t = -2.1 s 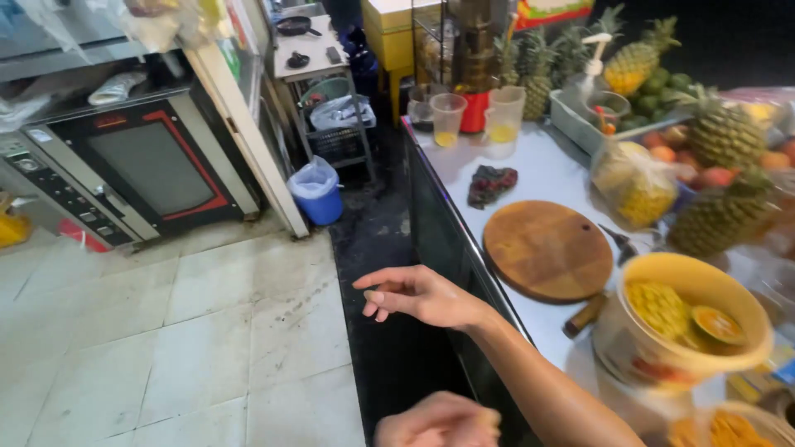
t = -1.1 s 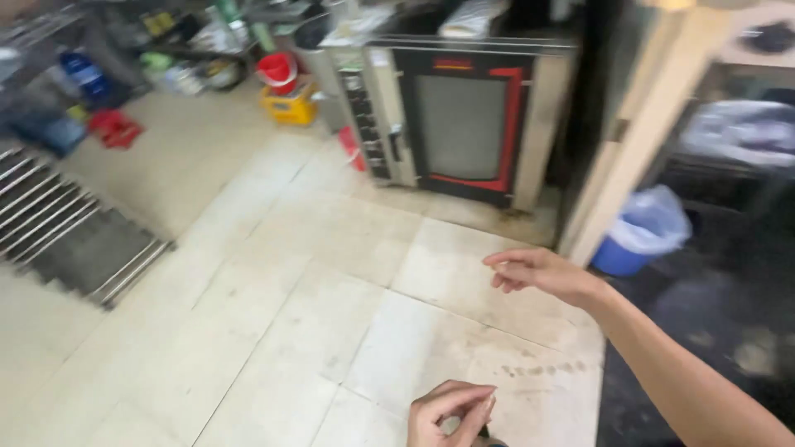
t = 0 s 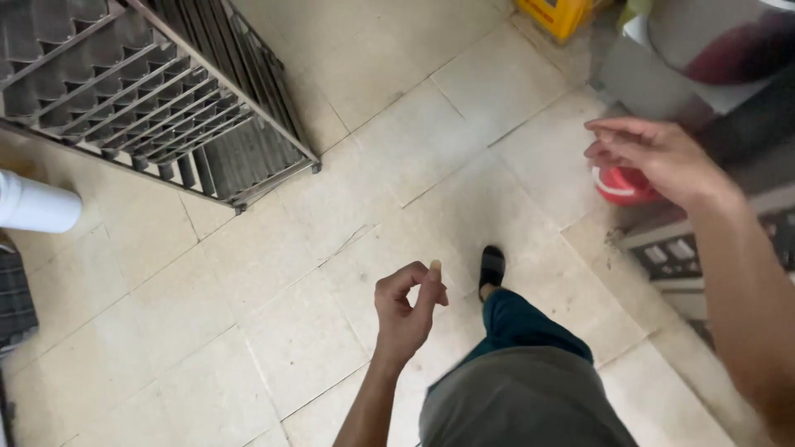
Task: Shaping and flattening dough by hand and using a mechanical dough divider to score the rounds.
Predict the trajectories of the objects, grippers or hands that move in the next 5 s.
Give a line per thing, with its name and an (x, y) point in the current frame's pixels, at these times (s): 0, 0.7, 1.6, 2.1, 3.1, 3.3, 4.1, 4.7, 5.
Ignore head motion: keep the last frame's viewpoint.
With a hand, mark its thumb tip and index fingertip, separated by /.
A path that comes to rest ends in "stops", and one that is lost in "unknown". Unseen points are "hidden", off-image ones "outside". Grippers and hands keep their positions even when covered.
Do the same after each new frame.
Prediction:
left hand: (439, 270)/(441, 298) outside outside outside outside outside outside outside outside
right hand: (603, 135)/(589, 125) outside outside outside outside outside outside outside outside

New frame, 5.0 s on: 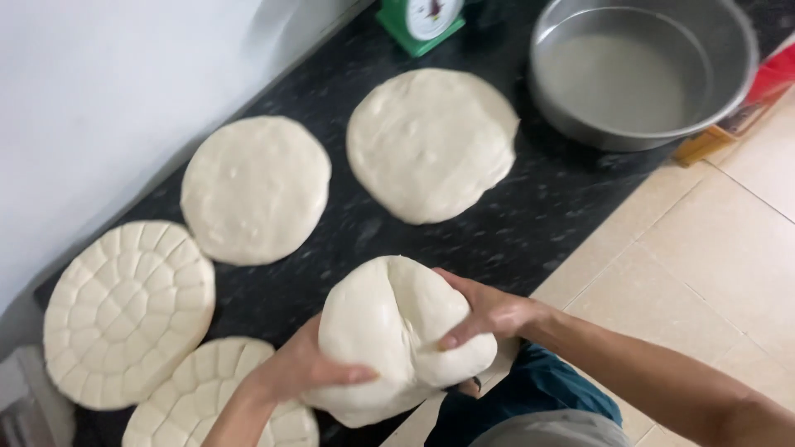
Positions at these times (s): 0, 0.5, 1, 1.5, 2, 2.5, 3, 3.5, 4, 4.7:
round of white dough: (400, 338) outside (625, 68) (620, 62) (629, 57) (635, 56) (624, 67) (637, 56) (630, 50) (631, 54)
left hand: (366, 372)/(373, 308) (724, 1)/outside (546, 106)/(577, 95) (605, 47)/(579, 25) (620, 46)/(586, 32) (605, 35)/(593, 10) (582, 53)/(570, 29) (593, 79)/(558, 94) (576, 89)/(546, 89) (621, 66)/(572, 65)
right hand: (450, 338)/(416, 274) outside (702, 98)/(664, 87) (633, 18)/(626, 3) (628, 27)/(620, 20) (624, 35)/(619, 2) (597, 41)/(577, 23) (567, 79)/(544, 60) (611, 137)/(573, 123) (639, 89)/(598, 81)

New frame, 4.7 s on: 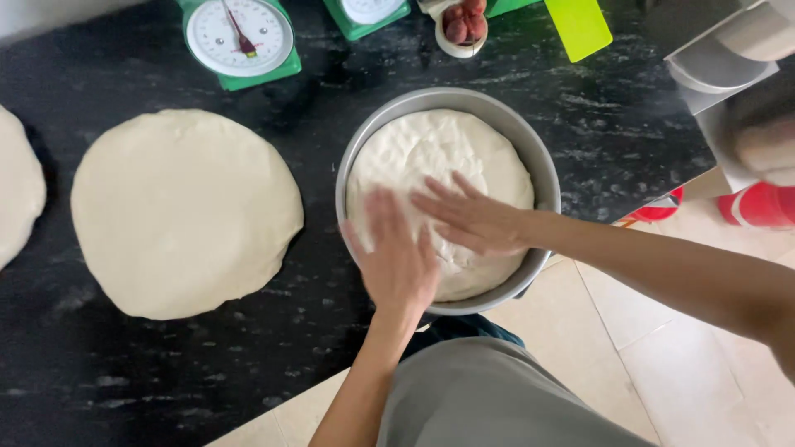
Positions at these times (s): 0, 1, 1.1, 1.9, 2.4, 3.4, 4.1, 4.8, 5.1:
round metal pan: (448, 201) (448, 201) (458, 195) (450, 212) (450, 212) (450, 212) (450, 212) (535, 225) (689, 212)
round of white dough: (441, 202) (453, 198) (456, 197) (450, 210) (443, 217) (445, 217) (451, 221) (531, 229) (667, 213)
left hand: (412, 220)/(371, 193) (409, 124)/(398, 84) (399, 117)/(387, 97) (443, 154)/(444, 119) (447, 169)/(450, 134) (451, 227)/(460, 192) (361, 284)/(324, 268) (573, 319)/(547, 303) (639, 289)/(618, 273)
right hand: (443, 237)/(417, 204) (557, 164)/(557, 137) (566, 184)/(564, 167) (457, 119)/(447, 100) (461, 166)/(456, 133) (453, 215)/(464, 180) (429, 181)/(404, 154) (609, 167)/(588, 161) (765, 239)/(731, 239)

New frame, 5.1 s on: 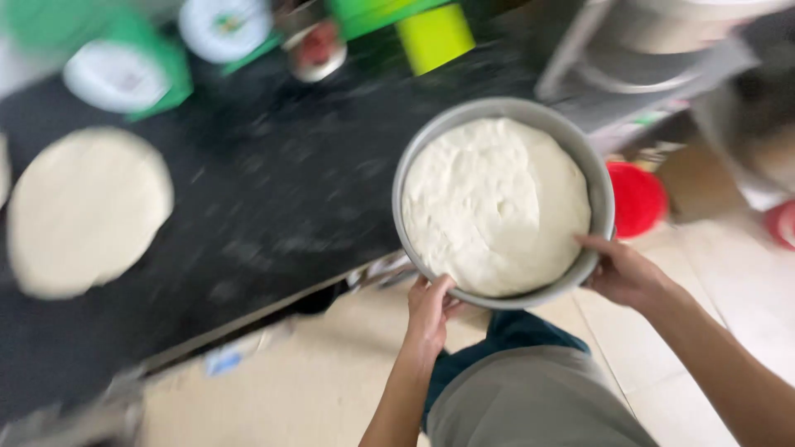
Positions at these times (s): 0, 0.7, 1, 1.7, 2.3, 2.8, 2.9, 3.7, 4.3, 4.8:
round metal pan: (503, 202) (729, 136) (706, 64) (668, 50) stops
round of white dough: (496, 206) (717, 141) (689, 78) hidden hidden hidden hidden hidden hidden hidden
left hand: (451, 281)/(450, 267) (645, 171)/(629, 171) (658, 88)/(613, 92) (553, 116)/(529, 97) (556, 122)/(534, 103) outside outside outside (769, 376)/outside (661, 202)/(676, 211)
right hand: (586, 230)/(583, 236) (771, 205)/(757, 210) (746, 104)/(718, 122) (629, 148)/(630, 137) (614, 159)/(603, 156) (609, 27)/(585, 25) (603, 24)/(581, 18) (581, 70)/(567, 75) (634, 105)/(619, 103) (700, 90)/(689, 91)

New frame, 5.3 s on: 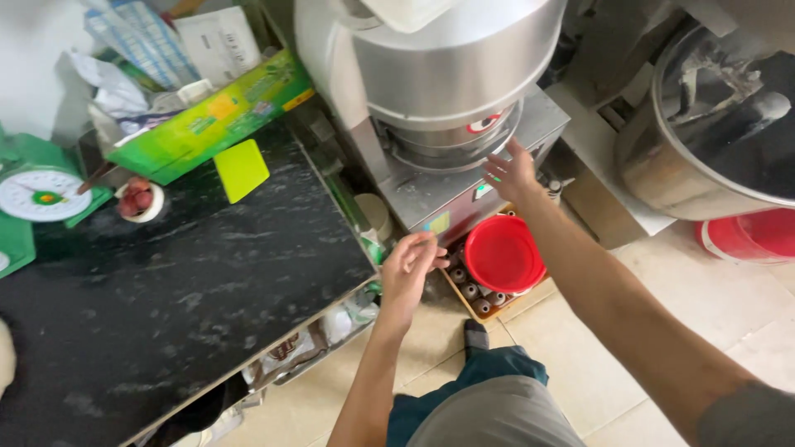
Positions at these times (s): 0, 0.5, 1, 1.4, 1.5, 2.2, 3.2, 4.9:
round metal pan: (447, 150) (447, 150) (447, 150) (526, 214) (537, 233) (180, 310) outside (139, 332)
round of white dough: hidden hidden (461, 143) (521, 218) (535, 237) (202, 299) (107, 355) (83, 316)
left hand: (434, 246)/(431, 233) (432, 212)/(412, 204) (433, 188)/(430, 196) (421, 196)/(443, 205) (430, 205)/(446, 208) (87, 418)/(139, 383) (76, 390)/(88, 362) outside
right hand: (511, 136)/(508, 146) (508, 119)/(490, 136) (518, 135)/(515, 147) (606, 275)/(605, 276) (628, 289)/(625, 294) (243, 177)/(248, 182) (26, 386)/(16, 378) (141, 258)/(142, 244)

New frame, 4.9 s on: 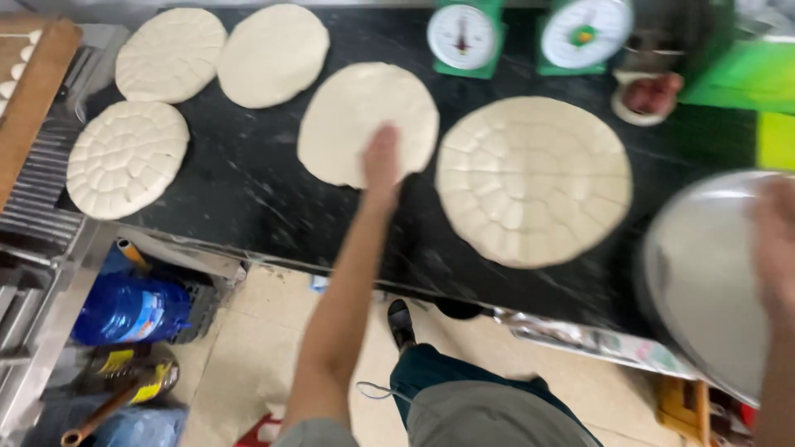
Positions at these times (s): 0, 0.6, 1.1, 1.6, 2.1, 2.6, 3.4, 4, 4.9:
round metal pan: (733, 286) hidden hidden hidden (764, 286) stops
large smooth round of white dough: (368, 125) (387, 139) (366, 129) (364, 134) (367, 156) outside (739, 286) (740, 292) (736, 285)
left hand: (392, 148)/(395, 130) (356, 82)/(353, 85) (335, 94)/(339, 96) (321, 118)/(341, 107) (317, 158)/(352, 133) (718, 213)/outside (642, 279)/(659, 285) (741, 255)/(720, 212) (780, 245)/outside
right hand: (717, 192)/(720, 177) (398, 73)/(415, 68) (393, 94)/(404, 84) (394, 128)/(402, 107) (388, 187)/(404, 152) outside (765, 368)/(741, 336) (752, 251)/(768, 211) outside

